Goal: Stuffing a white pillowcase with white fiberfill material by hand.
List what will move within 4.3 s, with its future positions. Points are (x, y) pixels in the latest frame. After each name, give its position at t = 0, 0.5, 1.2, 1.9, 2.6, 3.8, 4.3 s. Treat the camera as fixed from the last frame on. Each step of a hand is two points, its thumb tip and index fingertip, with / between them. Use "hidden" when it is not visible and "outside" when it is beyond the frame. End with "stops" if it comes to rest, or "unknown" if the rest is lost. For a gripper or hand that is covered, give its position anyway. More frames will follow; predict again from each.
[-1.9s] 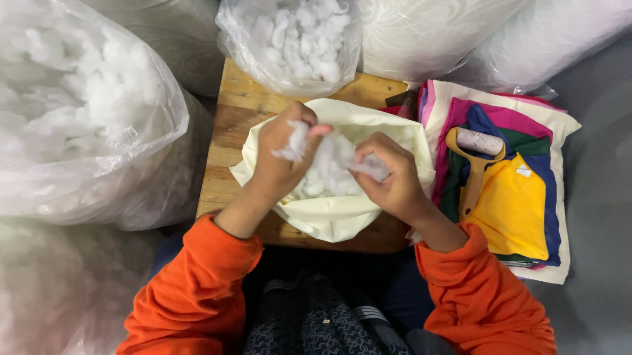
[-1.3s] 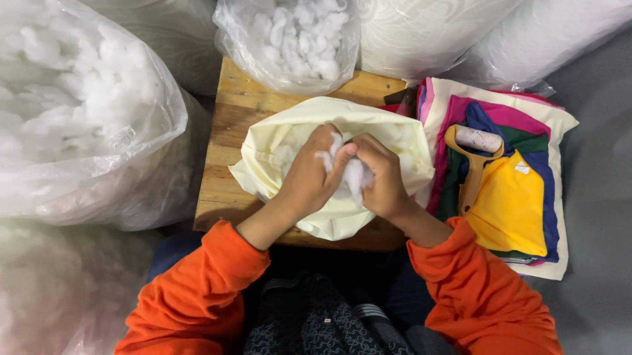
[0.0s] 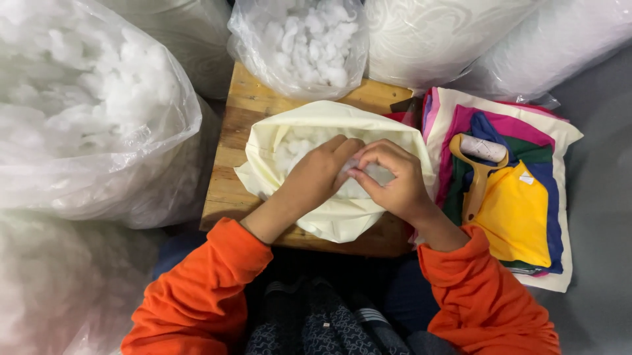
cream-white pillowcase: (336, 173) (336, 173) (336, 173) (342, 163) (352, 153) (338, 154) (335, 163)
small tuft of white fiberfill: (354, 166) (410, 146) hidden hidden hidden hidden hidden
left hand: (352, 174)/(365, 147) (290, 147)/(305, 131) (334, 184)/(344, 153) (265, 131)/(275, 128) (220, 105)/(216, 75) (332, 133)/(342, 117) (326, 154)/(320, 146)
right hand: (350, 170)/(358, 169) (395, 143)/(415, 149) (402, 145)/(401, 134) (425, 146)/(412, 144) (498, 125)/(484, 121) (341, 227)/(341, 222) (370, 174)/(362, 167)

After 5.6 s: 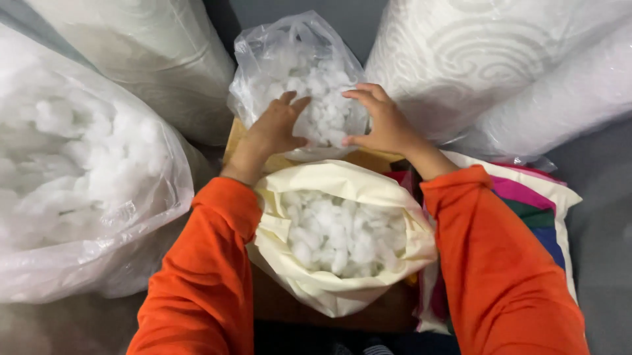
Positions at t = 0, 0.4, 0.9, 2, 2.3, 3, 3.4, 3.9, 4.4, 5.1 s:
clump of white fiberfill: (324, 120) (319, 132) (321, 91) (312, 192) (294, 199) (288, 190) (293, 190) (286, 181) (294, 190) (343, 239)
left hand: (303, 144)/(309, 99) (307, 153)/(309, 127) (268, 122)/(286, 102) (320, 213)/(319, 182) (310, 214)/(313, 179) (311, 201)/(306, 178) (312, 196)/(294, 185) (309, 194)/(284, 190) (334, 196)/(316, 174) (358, 251)/(362, 218)
right hand: (343, 143)/(344, 94) (333, 145)/(319, 121) (358, 93)/(341, 82) (391, 224)/(386, 225) (354, 253)/(358, 227) (403, 213)/(398, 198) (334, 256)/(348, 227) (328, 229)/(334, 222) (346, 241)/(342, 235) (366, 246)/(365, 237)

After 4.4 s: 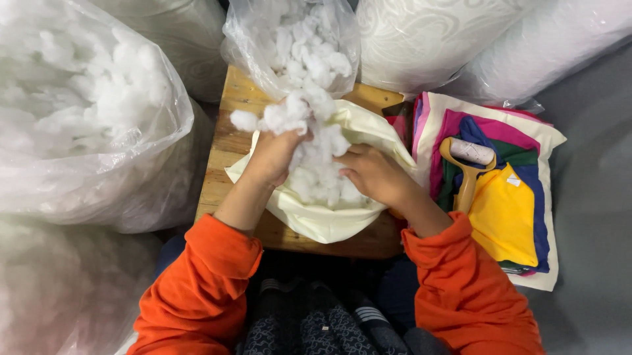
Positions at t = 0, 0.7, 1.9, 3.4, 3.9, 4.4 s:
clump of white fiberfill: (288, 116) (333, 151) (298, 129) (293, 135) (282, 127) (285, 128)
left hand: (326, 122)/(310, 108) (348, 166)/(351, 137) (317, 145)/(319, 122) (310, 135)/(311, 126) (307, 124)/(306, 115) (319, 127)/(312, 115)
right hand: (339, 170)/(336, 167) (356, 166)/(355, 155) (351, 170)/(352, 164) (385, 152)/(390, 145) (342, 175)/(333, 164) (339, 181)/(330, 179)

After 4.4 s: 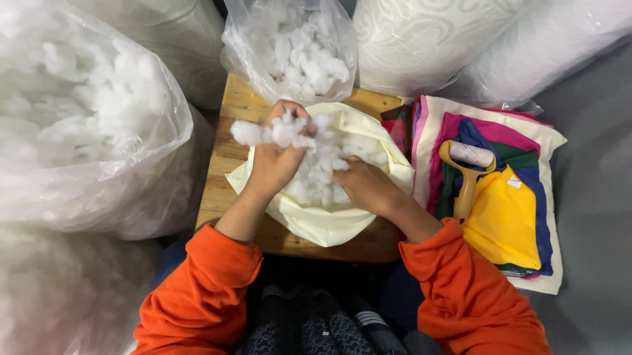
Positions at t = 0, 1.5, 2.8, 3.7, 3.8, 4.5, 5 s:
clump of white fiberfill: (282, 132) (329, 166) (344, 158) (355, 175) hidden hidden hidden
left hand: (316, 131)/(308, 119) (349, 170)/(357, 121) (342, 163)/(349, 152) (335, 173)/(351, 165) (315, 166)/(323, 159) (270, 147)/(263, 128) (309, 151)/(309, 114)
right hand: (338, 184)/(329, 183) (347, 165)/(344, 159) (374, 163)/(377, 159) (360, 175)/(346, 160) (357, 181)/(346, 165) (361, 166)/(356, 158) (402, 142)/(392, 133)

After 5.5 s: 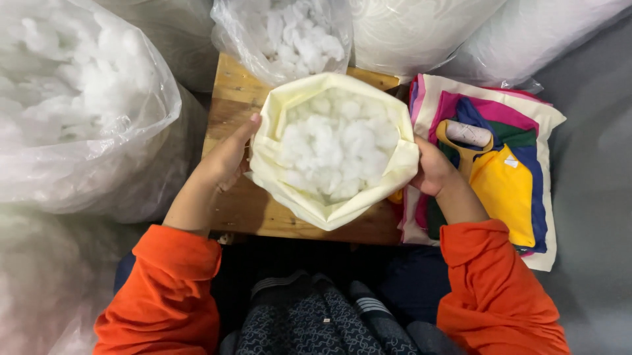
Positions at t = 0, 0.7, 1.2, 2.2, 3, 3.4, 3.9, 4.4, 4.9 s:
cream-white pillowcase: (334, 151) (341, 132) (339, 123) (324, 137) (335, 140) (326, 144) stops
clump of white fiberfill: hidden hidden hidden hidden hidden hidden hidden (315, 44) (305, 54)
left hand: (272, 103)/(266, 128) (221, 87)/(215, 70) (197, 81)/(173, 49) (312, 143)/(316, 143) (298, 171)/(311, 127) (295, 139)/(302, 120) (313, 125)/(315, 110) (297, 53)/(293, 20) (311, 72)/(298, 56)
right hand: (399, 126)/(381, 136) (467, 101)/(443, 90) (494, 98)/(472, 92) (397, 136)/(406, 125) (373, 170)/(375, 107) (349, 145)/(344, 128) (352, 144)/(344, 133) (341, 50)/(335, 18) (311, 79)/(304, 52)

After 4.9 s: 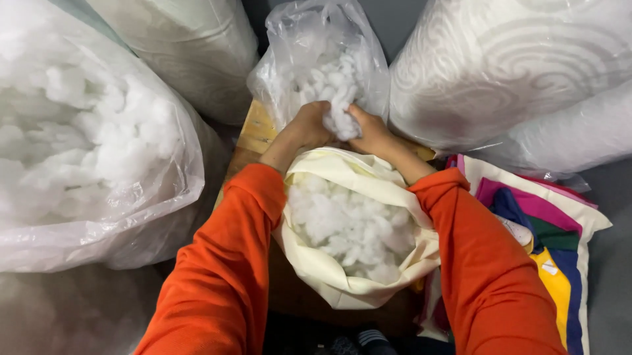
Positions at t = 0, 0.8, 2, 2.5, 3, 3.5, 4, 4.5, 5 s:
cream-white pillowcase: (354, 229) (354, 229) (363, 228) (366, 239) stops
clump of white fiberfill: (342, 113) (399, 252) (334, 182) (358, 239) (299, 208) (321, 206) (336, 210) (351, 225) (311, 188)
left hand: (345, 135)/(334, 113) (421, 342)/(397, 237) (351, 204)/(335, 185) (370, 261)/(371, 230) (340, 217)/(325, 190) (339, 213)/(336, 192) (357, 218)/(349, 186) (381, 225)/(372, 191) (346, 196)/(330, 169)
right hand: (344, 139)/(341, 110) (389, 304)/(389, 261) (387, 271)/(405, 180) (379, 260)/(382, 237) (484, 231)/(508, 226) (380, 233)/(371, 219) (393, 258)/(384, 240) (383, 260)/(390, 254) (413, 245)/(423, 230)

